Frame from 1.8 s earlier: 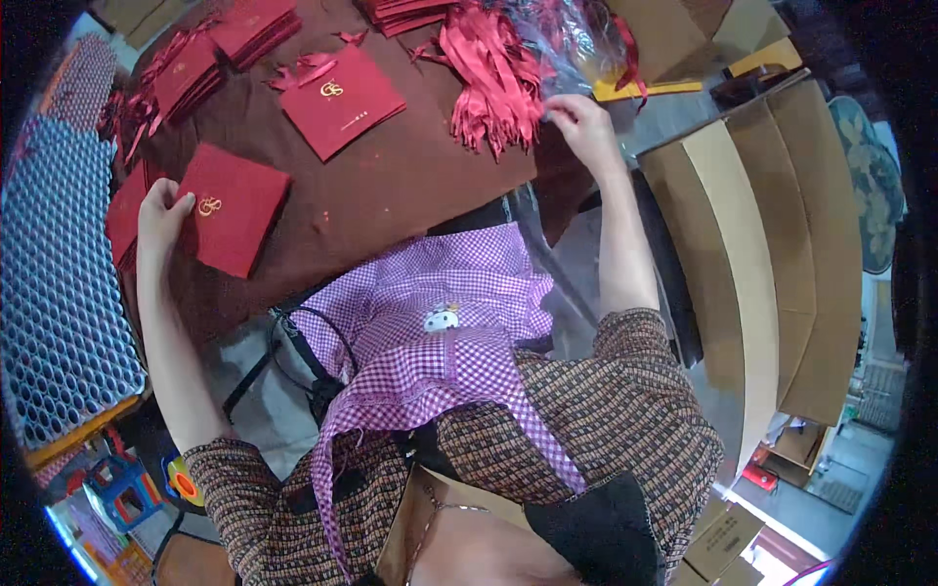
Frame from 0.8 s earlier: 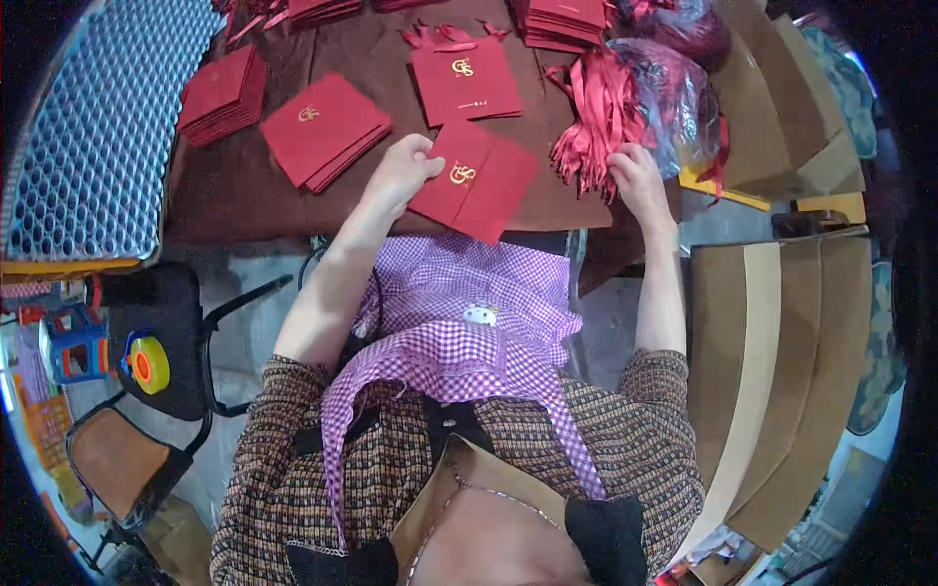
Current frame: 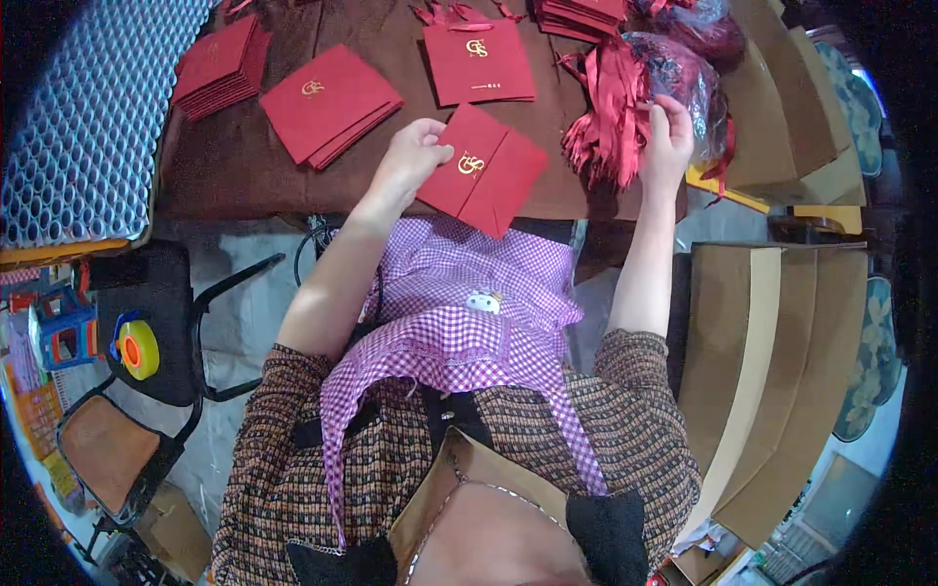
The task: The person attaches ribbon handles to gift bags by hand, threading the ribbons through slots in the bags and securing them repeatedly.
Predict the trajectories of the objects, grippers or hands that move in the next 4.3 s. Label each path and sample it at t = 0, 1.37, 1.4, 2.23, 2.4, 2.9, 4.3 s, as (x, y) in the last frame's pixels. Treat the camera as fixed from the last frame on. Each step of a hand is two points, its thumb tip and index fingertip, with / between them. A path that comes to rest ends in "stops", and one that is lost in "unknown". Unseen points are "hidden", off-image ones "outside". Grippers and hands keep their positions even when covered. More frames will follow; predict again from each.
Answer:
red paper gift bag with gold logo: (482, 168) (471, 180) (471, 180) (472, 180) (472, 181) (467, 189) (474, 194)
red satin ribbon handle: hidden (561, 95) (561, 95) (555, 97) (556, 97) (552, 103) (485, 164)
right hand: (655, 106)/(655, 96) (484, 130)/(486, 127) (484, 130)/(484, 126) (480, 130)/(486, 120) (479, 129)/(485, 119) (472, 129)/(468, 121) (481, 137)/(474, 128)

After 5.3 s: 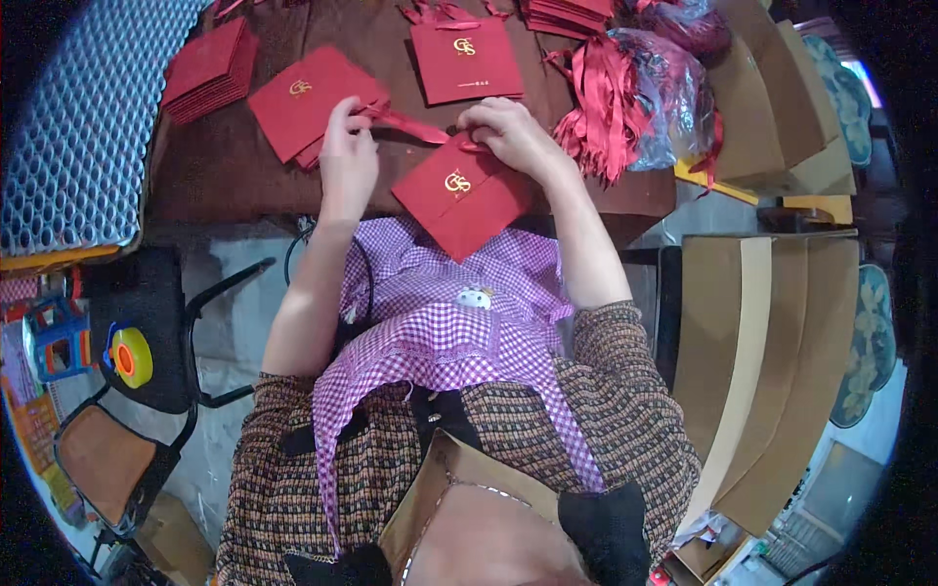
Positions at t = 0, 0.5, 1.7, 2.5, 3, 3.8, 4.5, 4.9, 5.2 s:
red paper gift bag with gold logo: (463, 193) (468, 192) (461, 162) (457, 159) (456, 158) (469, 156) (471, 193) (469, 196) (467, 203)
left hand: (362, 126)/(355, 98) (425, 177)/(413, 165) (410, 172)/(420, 153) (412, 171)/(420, 150) (413, 172)/(421, 153) (418, 163)/(425, 153) (420, 170)/(431, 162) (429, 181)/(434, 179) (426, 176)/(428, 175)
right hand: (480, 133)/(470, 122) (525, 121)/(541, 120) (443, 168)/(444, 156) (440, 162)/(443, 157) (438, 165)/(445, 162) (434, 165)/(443, 168) (451, 154)/(444, 146) (452, 159)/(446, 153) (453, 169)/(442, 165)

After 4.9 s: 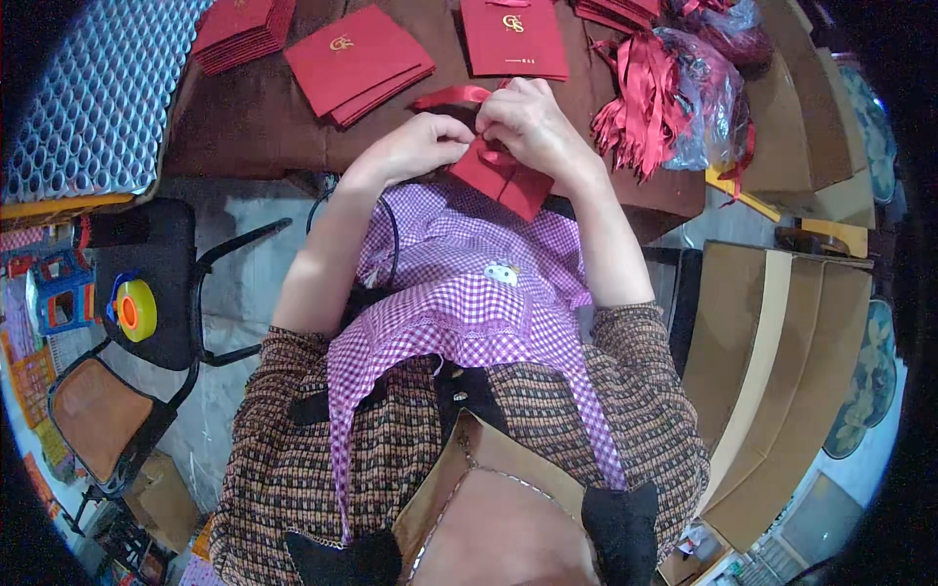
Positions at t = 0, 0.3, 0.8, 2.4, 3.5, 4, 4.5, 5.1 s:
red paper gift bag with gold logo: (506, 171) (503, 178) (520, 184) (483, 138) (476, 156) (477, 154) (478, 161) (480, 172)
red satin ribbon handle: (456, 95) (459, 98) (470, 128) (458, 75) (448, 86) (447, 89) (452, 89) (455, 92)
left hand: (465, 152)/(470, 151) (464, 147)/(464, 146) (413, 111)/(422, 114) (434, 113)/(432, 107) (459, 122)/(461, 109) (453, 124)/(452, 111) (460, 132)/(460, 111) (468, 137)/(468, 112)
right hand: (493, 132)/(488, 125) (493, 141)/(483, 136) (524, 147)/(517, 143) (638, 149)/(627, 134) (494, 113)/(492, 105) (524, 118)/(523, 109) (490, 119)/(491, 114) (495, 117)/(495, 118)

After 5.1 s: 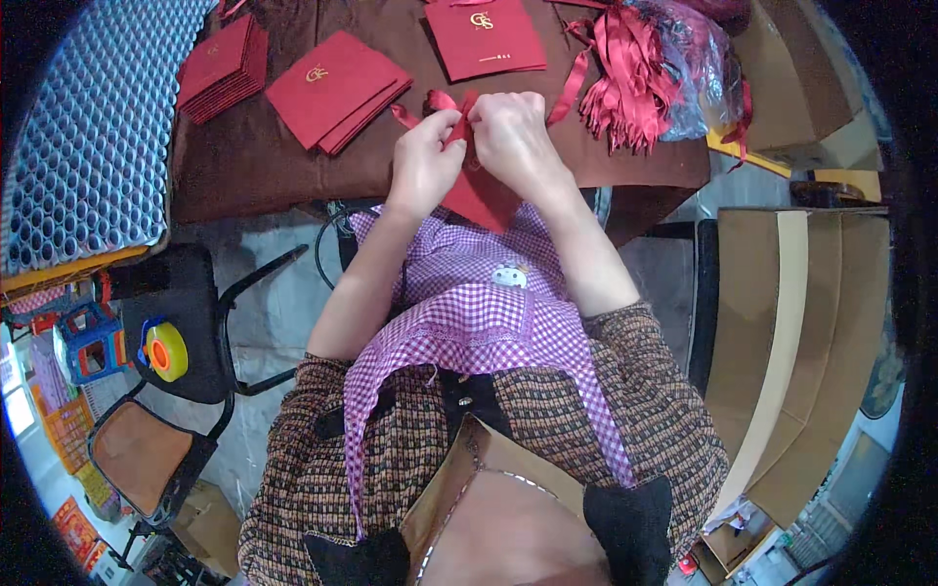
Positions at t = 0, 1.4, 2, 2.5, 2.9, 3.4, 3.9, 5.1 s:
red paper gift bag with gold logo: (476, 176) (482, 178) (503, 186) (502, 191) (501, 176) (497, 150) (496, 132) (498, 131)
red satin ribbon handle: (438, 101) (444, 109) (421, 158) (446, 111) (465, 104) (447, 87) (436, 83) (438, 83)
red satin ribbon handle: (570, 89) (572, 77) (440, 120) (430, 136) (495, 138) (506, 111) (484, 108) (491, 109)
left hand: (459, 143)/(455, 118) (463, 135)/(462, 130) (383, 113)/(387, 113) (460, 180)/(447, 171) (457, 166)/(443, 166) (455, 140)/(438, 143) (445, 152)/(450, 136) (445, 147)/(445, 127)
right hand: (480, 120)/(481, 120) (492, 129)/(483, 122) (510, 123)/(495, 122) (500, 120)/(486, 118) (551, 93)/(567, 96) (567, 85)/(556, 80) (479, 147)/(476, 138) (471, 148)/(477, 143)

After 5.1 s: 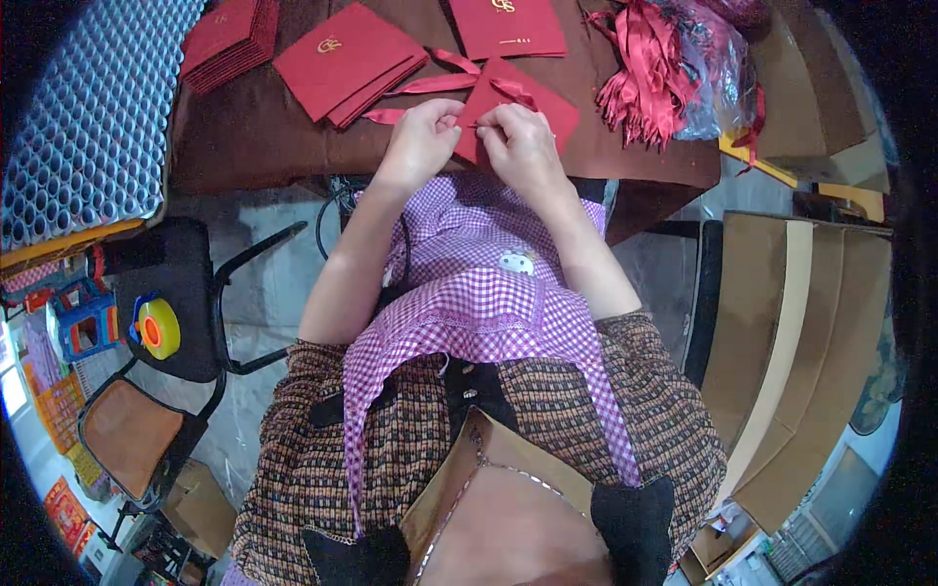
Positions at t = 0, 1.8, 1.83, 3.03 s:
red paper gift bag with gold logo: (513, 114) (514, 168) (514, 170) (526, 211)
red satin ribbon handle: (454, 62) (468, 84) (469, 84) hidden
red satin ribbon handle: (509, 91) (504, 146) (506, 147) (535, 206)
left hand: (458, 127)/(459, 107) (470, 147)/(471, 144) (470, 146)/(470, 144) (487, 165)/(480, 161)
right hand: (485, 130)/(491, 125) (500, 124)/(497, 121) (502, 125)/(498, 123) (518, 175)/(511, 170)

